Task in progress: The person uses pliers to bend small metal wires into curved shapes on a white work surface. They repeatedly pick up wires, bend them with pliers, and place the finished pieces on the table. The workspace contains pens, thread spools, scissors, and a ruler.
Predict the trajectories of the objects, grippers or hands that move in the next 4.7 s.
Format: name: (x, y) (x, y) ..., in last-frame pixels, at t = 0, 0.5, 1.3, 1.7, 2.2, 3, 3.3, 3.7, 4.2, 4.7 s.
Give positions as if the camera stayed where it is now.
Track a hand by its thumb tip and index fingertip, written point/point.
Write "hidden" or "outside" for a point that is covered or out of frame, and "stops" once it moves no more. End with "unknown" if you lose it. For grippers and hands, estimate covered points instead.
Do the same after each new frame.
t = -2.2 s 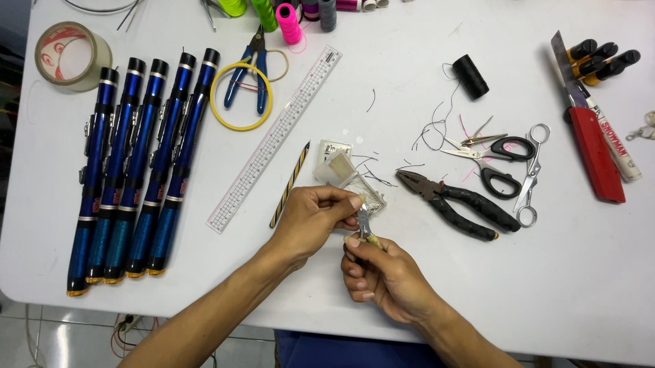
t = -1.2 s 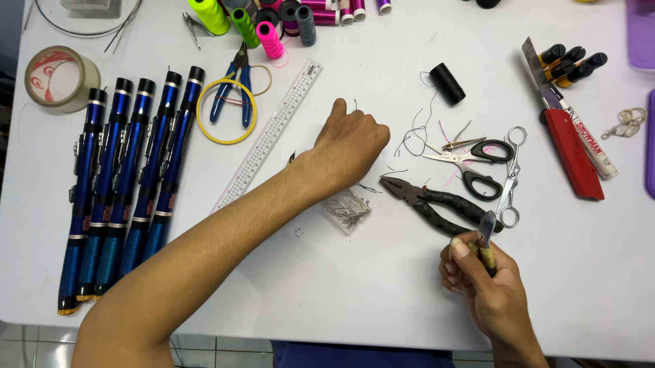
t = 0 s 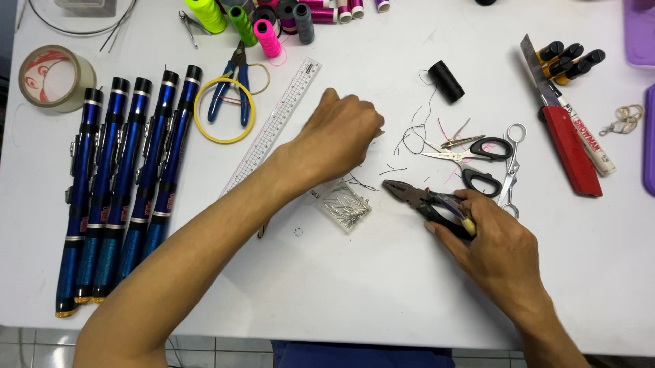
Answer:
small yellow-handled pliers: (462, 216) (477, 220) (361, 161) (378, 134) (389, 114) (382, 107) (368, 104) (405, 139) (428, 203) (434, 209)
large black pliers: (432, 206) (442, 212) (419, 198) stops
clear hinged box of wires: (343, 204) (333, 197) (313, 203) (308, 200) (307, 200) (305, 200) (307, 202) (308, 201) (313, 179) (313, 179)
black thread scraps: (362, 183) (362, 183) (342, 177) (350, 170) (355, 155) (339, 138) stops
left hand: (354, 133)/(356, 144) (327, 183)/(306, 152) (299, 179)/(304, 178) (299, 177)/(303, 173) (297, 176)/(302, 173) (299, 178)/(304, 176) (298, 177)/(302, 175) (299, 178)/(303, 177) (302, 178)/(290, 154) (348, 202)/(378, 167)
right hand: (436, 225)/(461, 200) (443, 228)/(473, 206) (347, 184)/(372, 163) (355, 160)/(386, 138) (362, 141)/(394, 124) (358, 147)/(389, 108) (346, 130)/(377, 107) (391, 168)/(412, 140) (407, 211)/(427, 198) (414, 213)/(431, 205)

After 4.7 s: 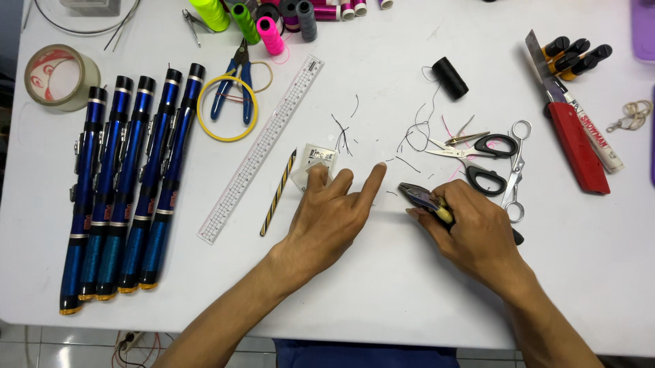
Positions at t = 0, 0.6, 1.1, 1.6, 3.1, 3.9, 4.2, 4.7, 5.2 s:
small yellow-handled pliers: (437, 209) (444, 210) (444, 210) (446, 210) (446, 212) (446, 213) (446, 213) (453, 213) (380, 239)
small metal wire: hidden hidden hidden hidden hidden hidden hidden (368, 197) (343, 214)
left hand: (350, 202)/(380, 166) (360, 207)/(400, 177) (356, 206)/(399, 176) (352, 205)/(392, 175) (344, 213)/(373, 177) (347, 214)/(374, 178) (345, 214)/(375, 179) (360, 201)/(366, 173) (335, 221)/(324, 195)
right hand: (417, 212)/(435, 205) (423, 211)/(439, 205) (424, 210)/(440, 205) (424, 209)/(440, 204) (426, 211)/(440, 205) (427, 211)/(440, 208) (426, 212)/(439, 207) (429, 212)/(437, 210) (363, 243)/(349, 229)

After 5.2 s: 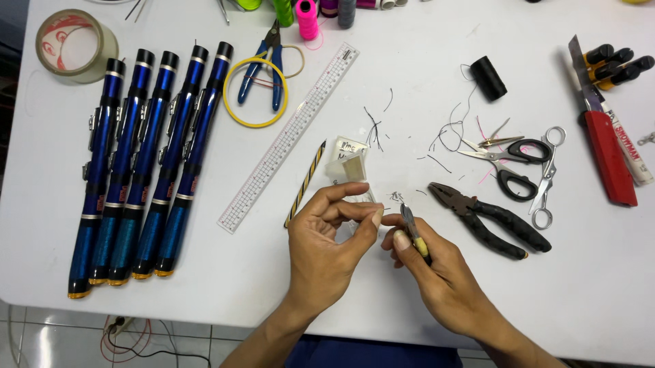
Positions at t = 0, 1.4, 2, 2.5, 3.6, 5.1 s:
small yellow-handled pliers: (416, 236) (418, 164) (404, 180) (399, 183) (398, 184) (406, 186)
small metal wire: (386, 209) (381, 151) (391, 149) (384, 152) (382, 154) (388, 155)
left hand: (379, 216)/(366, 188) (375, 149)/(367, 123) (384, 153)/(376, 126) (377, 159)/(368, 133) (378, 157)/(367, 137) (382, 158)/(372, 139)
right hand: (399, 240)/(380, 225) (398, 170)/(390, 174) (393, 183)/(376, 176) (389, 185)/(373, 185) (383, 185)/(380, 200) (389, 180)/(389, 197)

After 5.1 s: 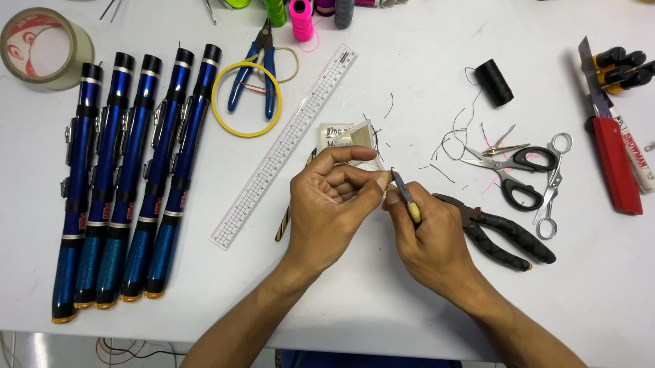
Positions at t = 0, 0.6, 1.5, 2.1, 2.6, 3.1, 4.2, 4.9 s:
small yellow-handled pliers: (409, 202) (400, 211) (393, 213) (392, 213) (400, 214) (503, 208) (524, 208) (521, 210)
small metal wire: (391, 172) (393, 181) (386, 184) (381, 180) (380, 171) (422, 169) hidden hidden
left hand: (386, 178)/(375, 157) (393, 176)/(388, 168) (385, 179)/(383, 173) (384, 173)/(384, 183) (379, 171)/(379, 186) (412, 169)/(398, 182) (370, 241)/(389, 235) (331, 301)/(341, 296)
right hand: (392, 196)/(392, 213) (370, 210)/(388, 238) (363, 218)/(377, 238) (367, 222)/(389, 237) (379, 224)/(390, 236) (470, 210)/(475, 228) (489, 207)/(493, 226) (485, 208)/(490, 226)

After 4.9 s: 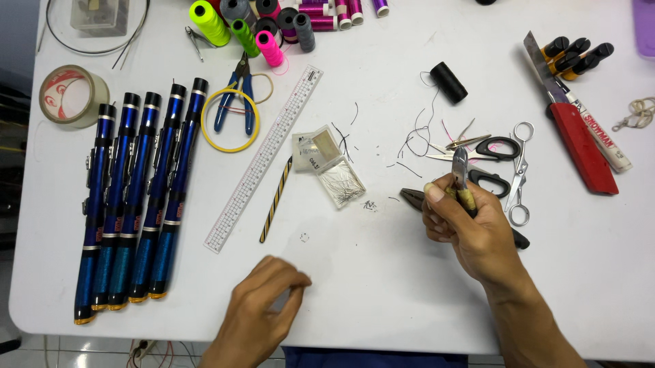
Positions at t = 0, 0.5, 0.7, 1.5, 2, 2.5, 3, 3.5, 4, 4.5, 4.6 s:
small yellow-handled pliers: (463, 190) (452, 191) (450, 191) (452, 189) (453, 188) (453, 189) (454, 188) (455, 189) (454, 189) (434, 193) (405, 205)
left hand: (300, 288)/(307, 283) (287, 282)/(278, 269) (237, 224)/(308, 197) (358, 216)/(368, 200) (350, 211)/(366, 190) (354, 220)/(364, 200) (358, 226)/(368, 201) (354, 211)/(370, 192) (351, 219)/(379, 197) (353, 201)/(354, 173) (348, 193)/(341, 165)
right hand: (430, 191)/(438, 209) (422, 192)/(427, 207) (420, 192)/(426, 207) (421, 190)/(419, 203) (422, 189)/(419, 203) (422, 188)/(419, 202) (421, 189)/(419, 203) (422, 188)/(420, 202) (422, 189)/(420, 203) (405, 196)/(403, 209) (383, 204)/(379, 217)

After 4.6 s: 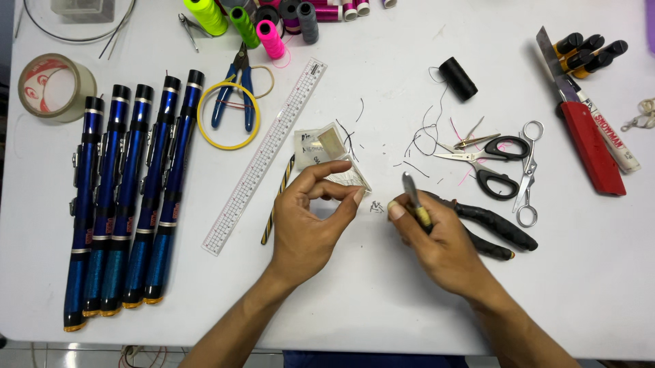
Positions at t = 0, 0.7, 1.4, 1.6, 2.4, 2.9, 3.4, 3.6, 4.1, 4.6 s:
small yellow-handled pliers: (418, 208) (362, 222) (365, 221) (365, 221) (366, 222) (372, 225) (376, 227) (378, 226) (367, 231) (360, 228)
small metal wire: (364, 189) (346, 189) (350, 189) (350, 190) (350, 192) (353, 195) (355, 196) (357, 196) (357, 202) (351, 199)
left hand: (361, 196)/(353, 167) (335, 199)/(320, 180) (340, 202)/(326, 182) (340, 203)/(326, 183) (339, 204)/(327, 184) (343, 207)/(329, 188) (344, 207)/(331, 188) (345, 207)/(332, 188) (353, 201)/(352, 193) (348, 198)/(350, 195)
right hand: (394, 207)/(389, 220) (345, 221)/(334, 213) (349, 221)/(344, 226) (349, 223)/(348, 231) (349, 220)/(349, 229) (356, 220)/(363, 235) (358, 216)/(371, 239) (358, 217)/(374, 239) (335, 231)/(359, 251) (328, 231)/(355, 244)

